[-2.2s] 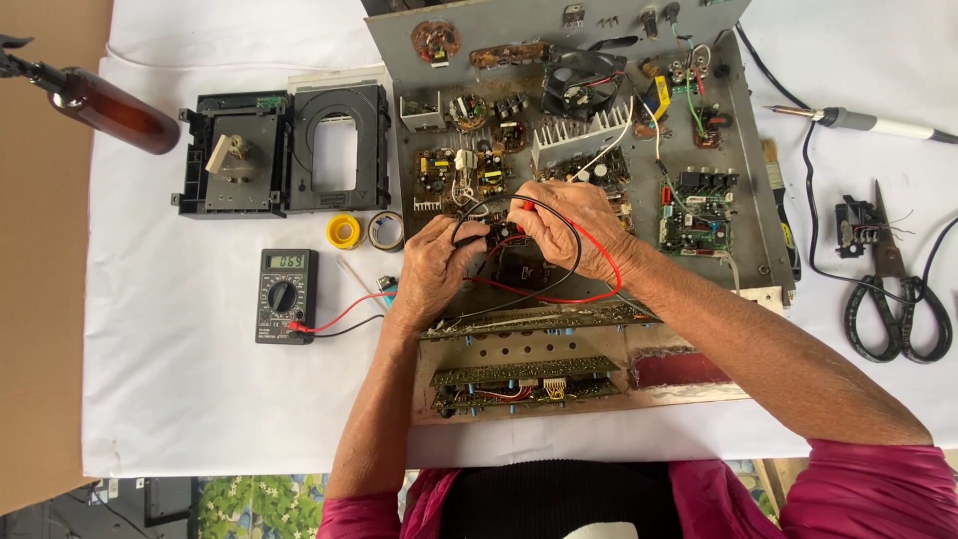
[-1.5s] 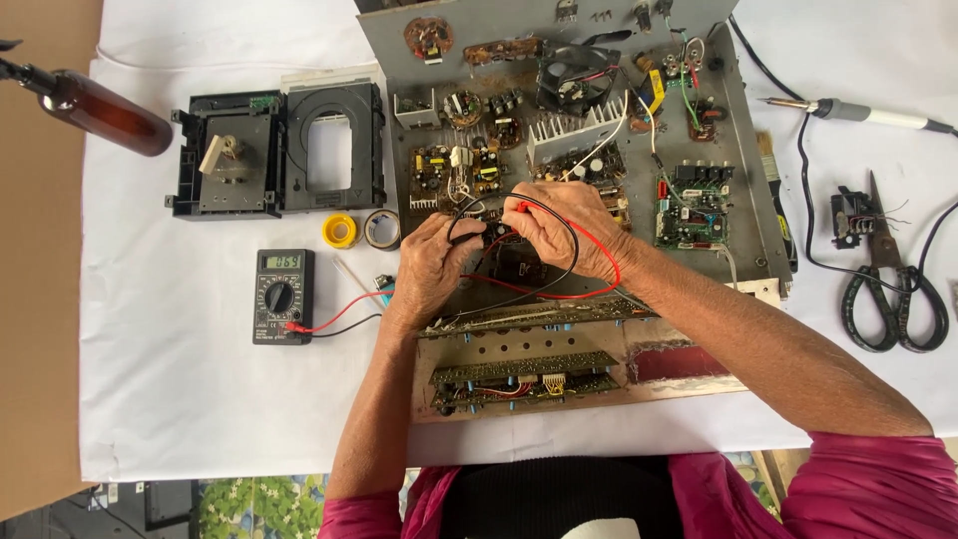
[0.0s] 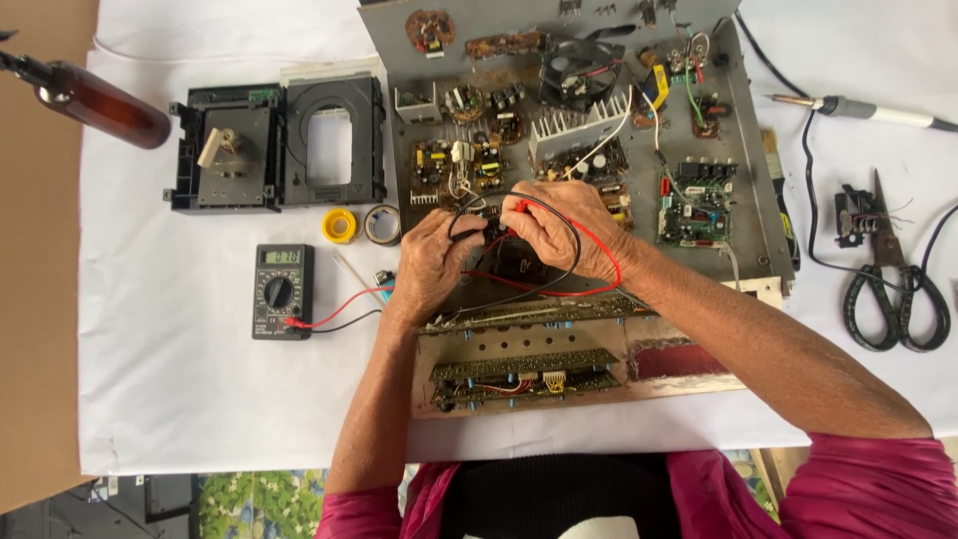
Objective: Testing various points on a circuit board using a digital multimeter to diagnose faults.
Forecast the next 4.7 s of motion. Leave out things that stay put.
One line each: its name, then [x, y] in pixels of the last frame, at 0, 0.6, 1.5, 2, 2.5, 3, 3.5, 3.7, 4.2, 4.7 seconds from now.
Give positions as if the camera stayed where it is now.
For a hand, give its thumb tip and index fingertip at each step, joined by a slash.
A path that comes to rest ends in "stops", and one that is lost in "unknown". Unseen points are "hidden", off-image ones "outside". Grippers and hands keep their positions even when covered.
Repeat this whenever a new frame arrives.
red multimeter probe: [519, 207] [526, 202] [525, 203] [518, 215] [539, 220] [517, 207] [513, 228] [520, 214] [526, 207] [529, 203]
right hand: [503, 207]/[512, 216] [511, 202]/[521, 211] [510, 206]/[520, 216] [502, 218]/[516, 226] [508, 209]/[538, 221] [505, 212]/[512, 218] [503, 237]/[510, 237] [504, 226]/[519, 229] [510, 204]/[522, 217] [513, 207]/[525, 215]

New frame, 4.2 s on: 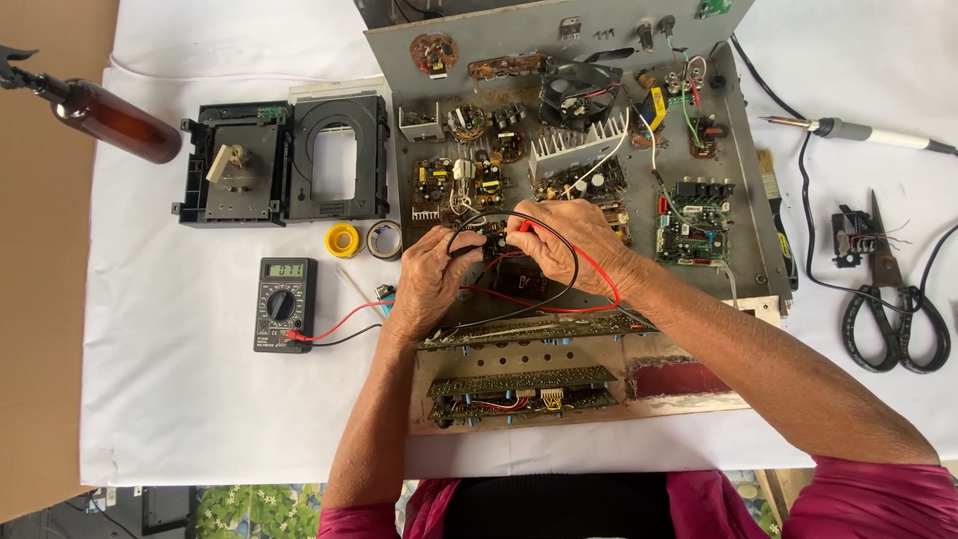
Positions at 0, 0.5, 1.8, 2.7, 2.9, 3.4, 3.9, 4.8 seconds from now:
right hand: [508, 223]/[520, 236] [512, 226]/[523, 234] [508, 239]/[520, 245] [513, 241]/[521, 229] [517, 225]/[540, 236] [508, 226]/[522, 239] [510, 229]/[520, 241] [516, 214]/[532, 229]

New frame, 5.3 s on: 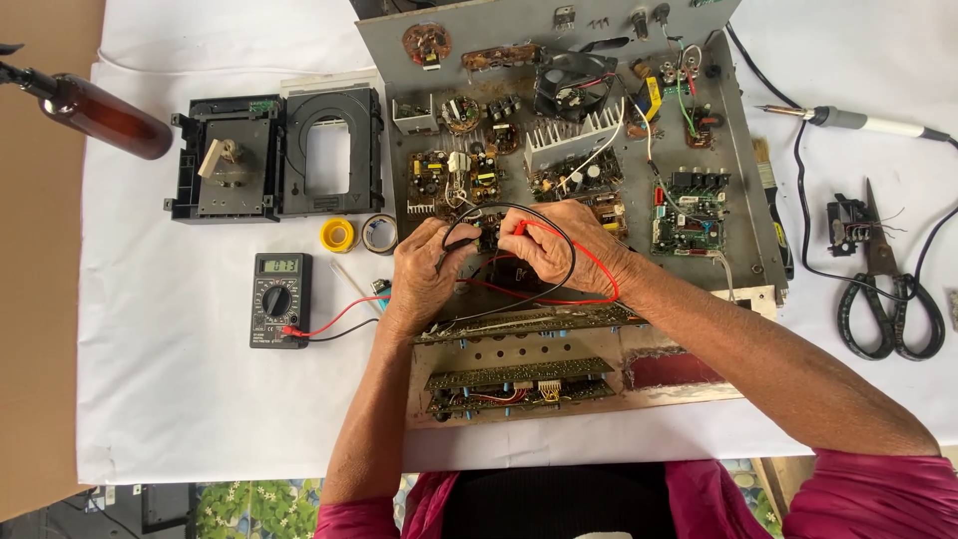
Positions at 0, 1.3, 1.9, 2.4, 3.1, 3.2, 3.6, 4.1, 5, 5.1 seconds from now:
red multimeter probe: [519, 228] [527, 216] [523, 216] [527, 213] [521, 219] [518, 222] [500, 221] [510, 219] stops
right hand: [501, 236]/[517, 246] [514, 220]/[515, 229] [508, 223]/[522, 236] [514, 227]/[537, 231] [503, 237]/[517, 237] [502, 228]/[517, 236] [490, 231]/[508, 228] [498, 226]/[518, 236] [495, 214]/[527, 233] [495, 218]/[524, 234]

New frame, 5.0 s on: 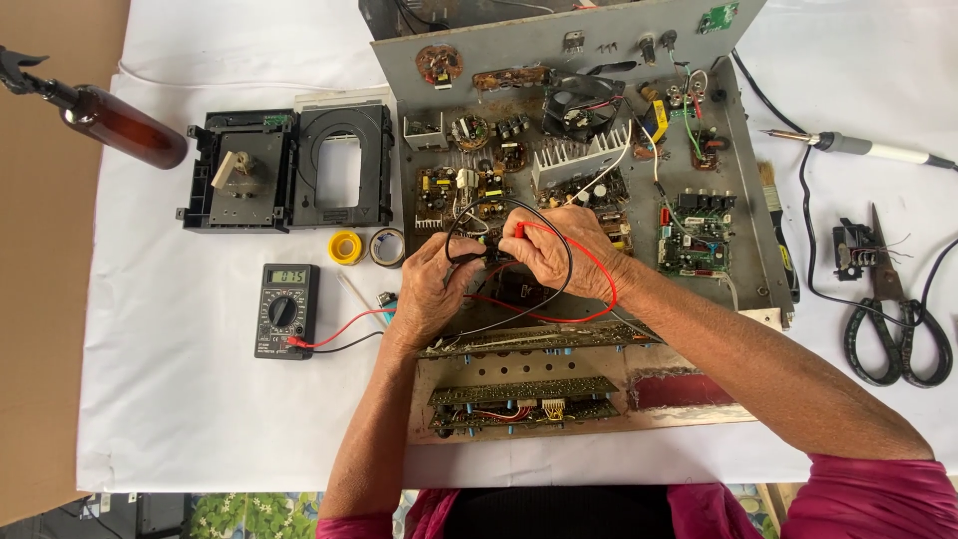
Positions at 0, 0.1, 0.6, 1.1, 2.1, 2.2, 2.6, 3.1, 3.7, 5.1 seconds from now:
red multimeter probe: [519, 231] [518, 231] [526, 218] [519, 230] [525, 225] [523, 228] [526, 221] [530, 214] [543, 203] [536, 207]
right hand: [501, 231]/[533, 249] [502, 234]/[530, 251] [516, 231]/[539, 237] [502, 238]/[535, 252] [509, 226]/[536, 245] [507, 232]/[530, 246] [512, 225]/[532, 242] [514, 221]/[534, 232] [521, 205]/[540, 219] [516, 209]/[535, 221]

